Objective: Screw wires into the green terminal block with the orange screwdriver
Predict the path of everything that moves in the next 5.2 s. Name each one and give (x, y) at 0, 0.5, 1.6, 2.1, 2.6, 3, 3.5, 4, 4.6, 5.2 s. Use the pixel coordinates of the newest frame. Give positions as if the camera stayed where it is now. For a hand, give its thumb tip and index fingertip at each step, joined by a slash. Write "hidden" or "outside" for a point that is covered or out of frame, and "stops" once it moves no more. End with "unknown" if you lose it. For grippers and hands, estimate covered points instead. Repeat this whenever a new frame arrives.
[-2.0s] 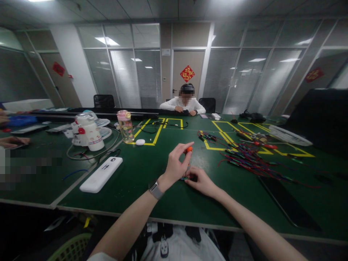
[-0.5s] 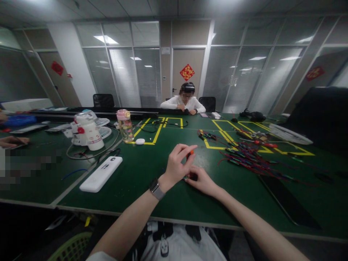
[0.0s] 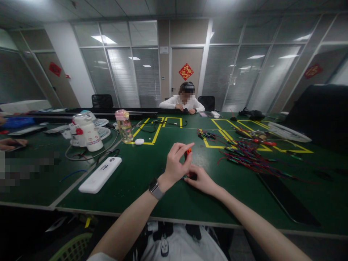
left hand: (190, 153)/(194, 144) (191, 153)/(193, 144) (187, 147)/(190, 141) (187, 148)/(191, 140) (187, 148)/(192, 141) (184, 146)/(191, 142) (185, 147)/(190, 143) (189, 148)/(192, 143) (185, 145)/(190, 143) (185, 146)/(192, 141)

